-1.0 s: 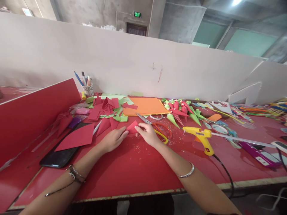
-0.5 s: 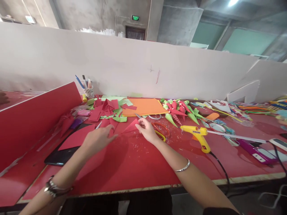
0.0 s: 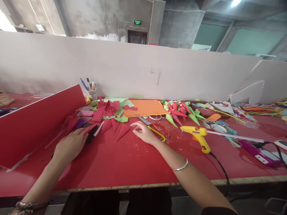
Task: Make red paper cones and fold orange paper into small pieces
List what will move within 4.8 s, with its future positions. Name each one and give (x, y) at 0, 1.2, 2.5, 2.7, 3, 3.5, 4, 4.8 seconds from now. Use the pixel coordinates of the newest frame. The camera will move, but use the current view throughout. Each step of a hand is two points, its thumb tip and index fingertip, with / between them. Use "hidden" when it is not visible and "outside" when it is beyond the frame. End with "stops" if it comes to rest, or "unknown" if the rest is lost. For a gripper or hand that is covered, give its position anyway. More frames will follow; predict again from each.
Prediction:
red paper sheet: hidden (135, 166) (134, 158) stops
right hand: (134, 131)/(131, 127) (145, 172)/(142, 169) (146, 163)/(147, 166) (146, 163)/(147, 166) (146, 163)/(148, 166) (148, 164)/(149, 166) (148, 164)/(150, 167) (145, 176)/(139, 168)

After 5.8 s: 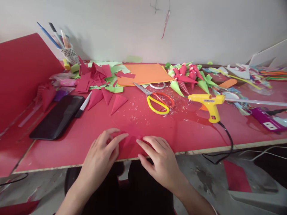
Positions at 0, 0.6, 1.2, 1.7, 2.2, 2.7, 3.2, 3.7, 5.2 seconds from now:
red paper sheet: (130, 137) (130, 133) (130, 134) (130, 136) (128, 138) (135, 149) (136, 150) (136, 146) (135, 141)
left hand: (116, 144)/(126, 134) (136, 158)/(141, 144) (129, 157)/(134, 144) (115, 159)/(119, 147) (113, 159)/(116, 148) (141, 162)/(136, 140) (133, 159)/(134, 145) (131, 150)/(133, 147) (124, 144)/(130, 136)
right hand: (142, 153)/(137, 140) (153, 151)/(140, 141) (149, 153)/(137, 141) (153, 150)/(147, 139) (148, 153)/(142, 135) (140, 161)/(135, 143) (142, 157)/(138, 150) (142, 149)/(142, 147) (141, 139)/(145, 143)

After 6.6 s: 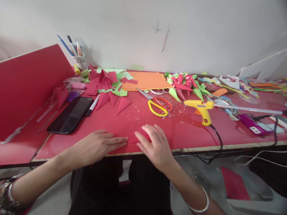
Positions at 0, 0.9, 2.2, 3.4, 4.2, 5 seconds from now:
red paper sheet: (133, 137) (137, 138) (135, 137) (142, 131) (141, 131) (138, 131)
yellow hot glue gun: (202, 108) (202, 108) (202, 108) (202, 108) (177, 114) (156, 126)
left hand: (109, 145)/(128, 143) (112, 147)/(126, 144) (121, 157)/(129, 145) (136, 137)/(143, 128) (134, 132)/(141, 127) (134, 133)/(141, 127)
right hand: (140, 142)/(136, 133) (149, 155)/(147, 137) (145, 141)/(138, 130) (206, 118)/(220, 113) (171, 127)/(180, 122) (161, 134)/(164, 132)

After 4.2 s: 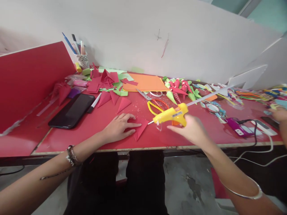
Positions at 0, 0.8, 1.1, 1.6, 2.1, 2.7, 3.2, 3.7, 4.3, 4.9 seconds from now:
yellow hot glue gun: (174, 115) (155, 125) (155, 124) (158, 121) (162, 117) (165, 112) (171, 108) (197, 110) stops
left hand: (134, 130)/(141, 126) (134, 131)/(141, 125) (134, 130)/(141, 125) (134, 129)/(139, 120) (134, 129)/(136, 123) (134, 129)/(136, 123) (134, 130)/(135, 123) (132, 127)/(133, 123) (130, 123)/(133, 125) (130, 125)/(134, 125)
right hand: (168, 126)/(176, 122) (159, 132)/(162, 130) (160, 131)/(163, 131) (164, 127)/(167, 128) (168, 123)/(171, 124) (170, 120)/(172, 120) (173, 116)/(176, 115) (195, 115)/(196, 113) (172, 132)/(167, 119) (146, 125)/(142, 121)

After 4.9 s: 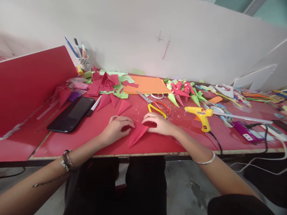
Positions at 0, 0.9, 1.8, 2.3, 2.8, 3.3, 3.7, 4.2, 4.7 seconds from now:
right hand: (147, 129)/(142, 125) (139, 129)/(143, 124) (142, 147)/(134, 141) (142, 148)/(133, 143) (142, 150)/(130, 146) (142, 148)/(132, 140) (143, 142)/(137, 128) (142, 139)/(136, 128) (141, 153)/(134, 139)

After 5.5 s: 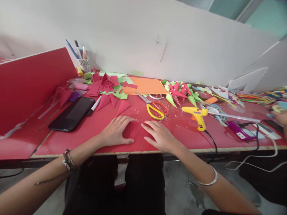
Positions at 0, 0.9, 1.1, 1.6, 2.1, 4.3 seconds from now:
red paper sheet: (135, 130) (135, 130) (134, 130) (133, 131) (132, 129) (125, 66)
left hand: (133, 141)/(135, 122) (130, 145)/(136, 121) (131, 145)/(136, 121) (129, 146)/(135, 121) (135, 137)/(130, 120) (132, 70)/(125, 81)
right hand: (146, 137)/(142, 125) (146, 142)/(135, 140) (147, 140)/(137, 137) (150, 134)/(143, 130) (150, 117)/(149, 107) unknown

